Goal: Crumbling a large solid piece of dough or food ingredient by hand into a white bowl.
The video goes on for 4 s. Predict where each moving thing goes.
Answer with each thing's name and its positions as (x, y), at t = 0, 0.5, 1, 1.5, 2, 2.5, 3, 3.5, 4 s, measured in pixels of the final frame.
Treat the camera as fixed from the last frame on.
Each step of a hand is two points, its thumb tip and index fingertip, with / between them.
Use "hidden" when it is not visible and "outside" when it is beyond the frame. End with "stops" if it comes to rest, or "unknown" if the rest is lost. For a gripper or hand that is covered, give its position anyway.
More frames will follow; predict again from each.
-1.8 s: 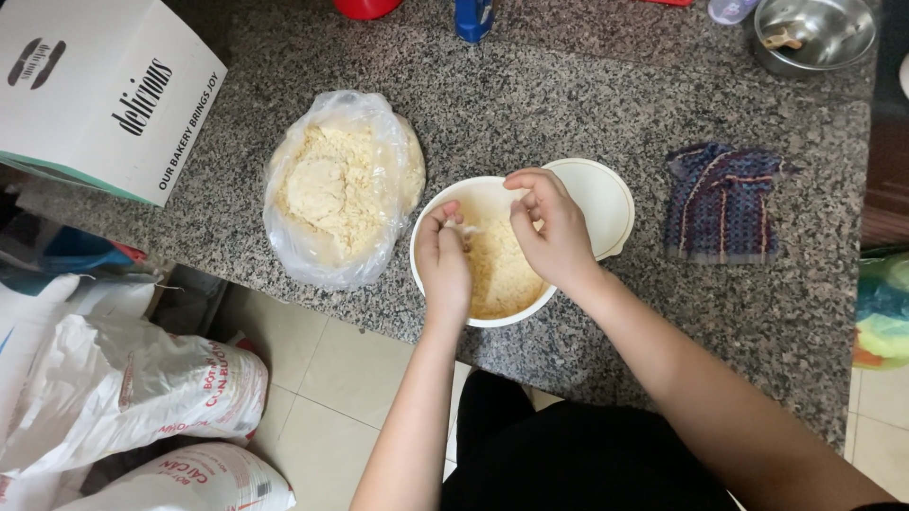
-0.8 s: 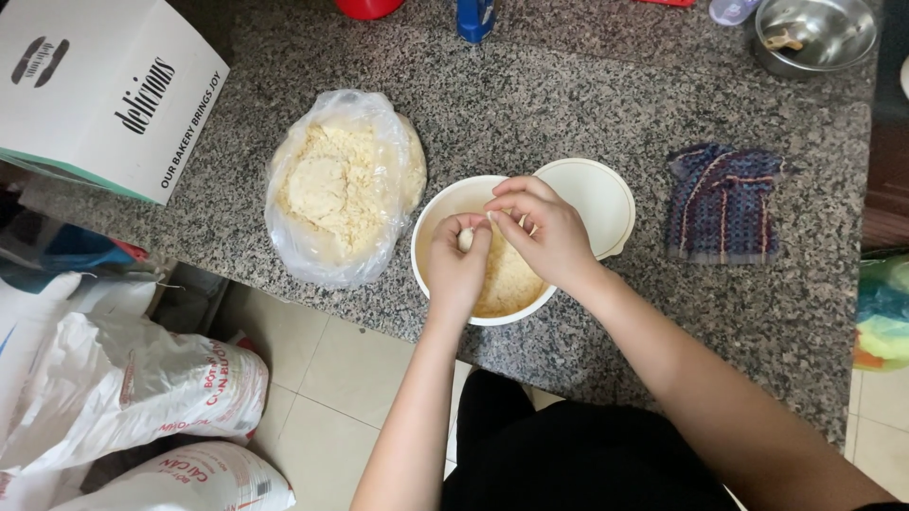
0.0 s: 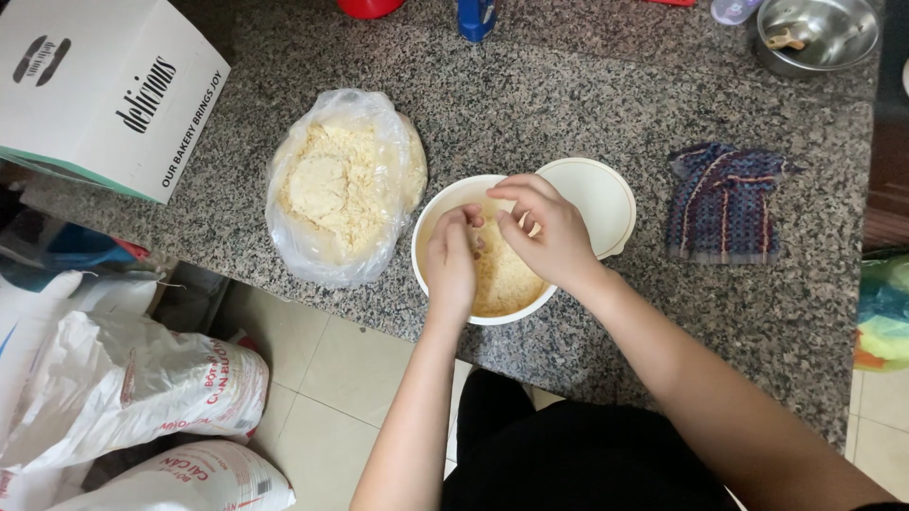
left hand: (455, 217)/(479, 215) (474, 236)/(464, 202) (474, 228)/(456, 200) (473, 226)/(454, 201) (485, 233)/(461, 203) (478, 230)/(461, 202) (477, 229)/(462, 202) (476, 227)/(463, 203) (476, 220)/(473, 205)
right hand: (502, 217)/(489, 196) (495, 224)/(494, 219) (494, 225)/(491, 206) (501, 226)/(494, 200) (497, 221)/(492, 214) (514, 201)/(507, 202) (495, 223)/(493, 215) (497, 221)/(496, 210) (508, 215)/(500, 200)

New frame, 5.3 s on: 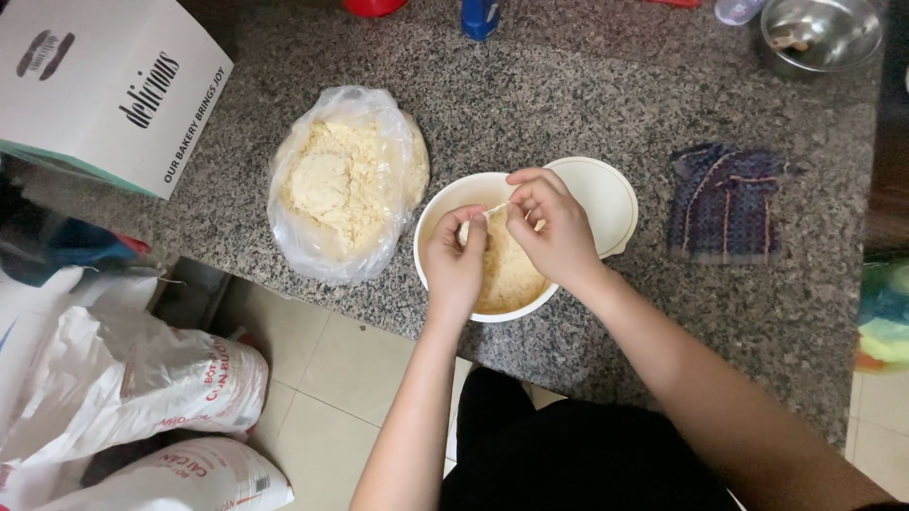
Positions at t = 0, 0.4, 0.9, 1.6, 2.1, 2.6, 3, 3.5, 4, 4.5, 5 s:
right hand: (515, 209)/(514, 205) (523, 199)/(520, 196) (533, 190)/(530, 189) (494, 226)/(494, 213) (519, 205)/(513, 197) (512, 209)/(508, 202) (521, 199)/(520, 194) (506, 214)/(501, 208) (502, 216)/(496, 210) (501, 216)/(497, 210) (519, 197)/(518, 193)

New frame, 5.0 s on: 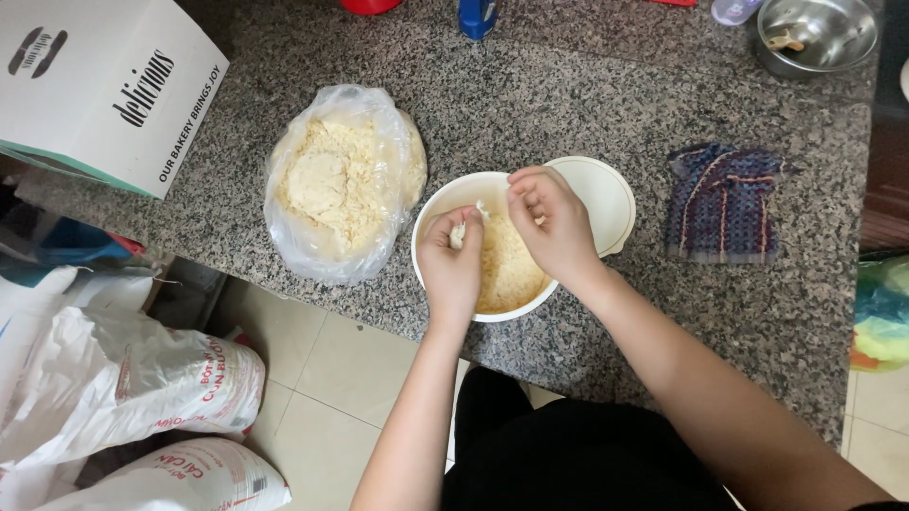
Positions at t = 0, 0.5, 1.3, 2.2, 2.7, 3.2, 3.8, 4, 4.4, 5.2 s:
left hand: (476, 218)/(479, 214) (487, 224)/(488, 216) (471, 219)/(472, 216) (457, 234)/(457, 193) (469, 231)/(454, 196) (463, 226)/(445, 198) (475, 234)/(453, 198) (472, 232)/(452, 198) (468, 223)/(448, 198) (467, 218)/(445, 199)
right hand: (516, 197)/(516, 193) (498, 217)/(496, 209) (517, 200)/(509, 191) (485, 232)/(483, 213) (507, 214)/(501, 197) (482, 239)/(482, 228) (495, 217)/(491, 212) (505, 208)/(500, 201) (494, 219)/(493, 213) (486, 234)/(485, 215)

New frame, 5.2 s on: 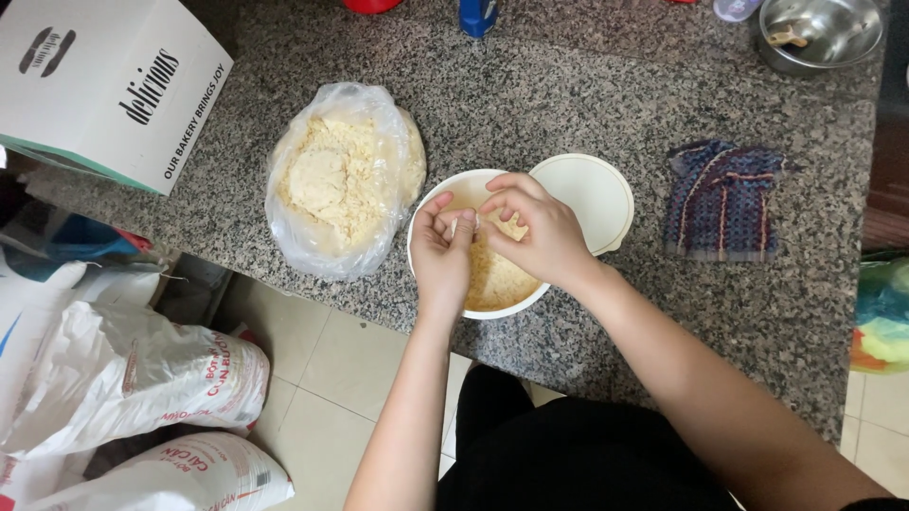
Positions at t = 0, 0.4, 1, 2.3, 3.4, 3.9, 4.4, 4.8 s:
small pale lump of shreddable food: (456, 226) (460, 225) (476, 217) (483, 216) (475, 210) (477, 214) (470, 214) (479, 222)
left hand: (468, 215)/(447, 196) (466, 215)/(448, 201) (470, 210)/(465, 195) (485, 231)/(466, 196) (484, 221)/(464, 196) (480, 227)/(463, 197) (475, 230)/(463, 197) (497, 226)/(493, 220)
right hand: (487, 230)/(486, 211) (496, 217)/(496, 211) (495, 217)/(493, 210) (496, 219)/(495, 212) (494, 230)/(490, 208) (500, 218)/(498, 212) (507, 211)/(503, 205) (501, 209)/(497, 203)

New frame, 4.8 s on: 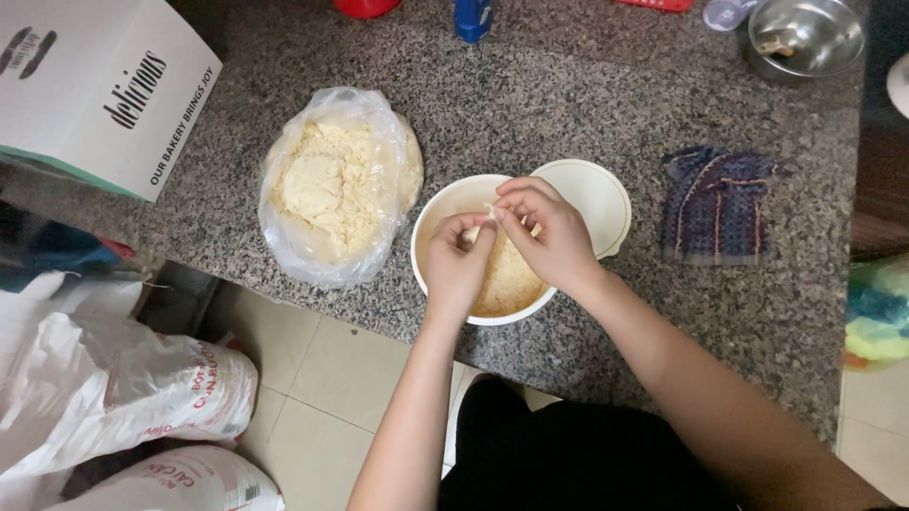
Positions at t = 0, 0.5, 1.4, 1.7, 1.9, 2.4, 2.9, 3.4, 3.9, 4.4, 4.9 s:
left hand: (496, 229)/(492, 223) (483, 224)/(487, 220) (478, 234)/(469, 205) (476, 235)/(464, 204) (474, 233)/(461, 203) (477, 233)/(464, 202) (476, 230)/(463, 201) (475, 223)/(460, 199) (474, 232)/(455, 201) (483, 229)/(477, 212) (467, 218)/(467, 201)
right hand: (501, 212)/(497, 207) (499, 219)/(497, 204) (496, 228)/(496, 220) (505, 223)/(502, 218) (513, 212)/(511, 210) (502, 223)/(503, 218) (504, 227)/(504, 220) (496, 234)/(491, 217) (506, 225)/(501, 203) (496, 223)/(494, 216) (510, 203)/(506, 205)

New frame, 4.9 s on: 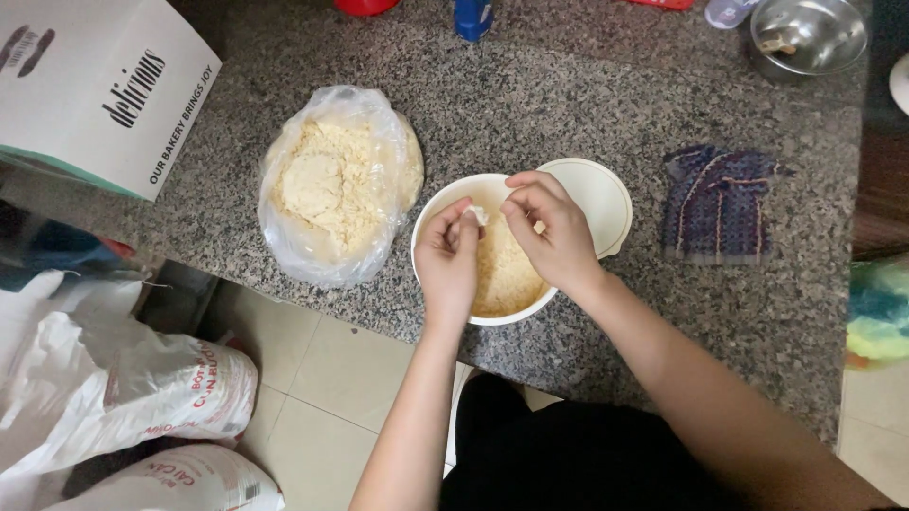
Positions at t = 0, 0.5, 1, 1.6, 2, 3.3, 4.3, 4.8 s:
left hand: (468, 221)/(467, 203) (474, 230)/(457, 201) (481, 231)/(462, 200) (475, 228)/(455, 200) (466, 227)/(449, 202) (478, 230)/(477, 215) (478, 227)/(467, 208) (485, 229)/(471, 207)
right hand: (510, 206)/(506, 208) (506, 223)/(505, 218) (496, 226)/(493, 216) (498, 224)/(496, 208) (515, 215)/(508, 212) (513, 212)/(508, 210) (500, 223)/(497, 203) (510, 222)/(506, 202)

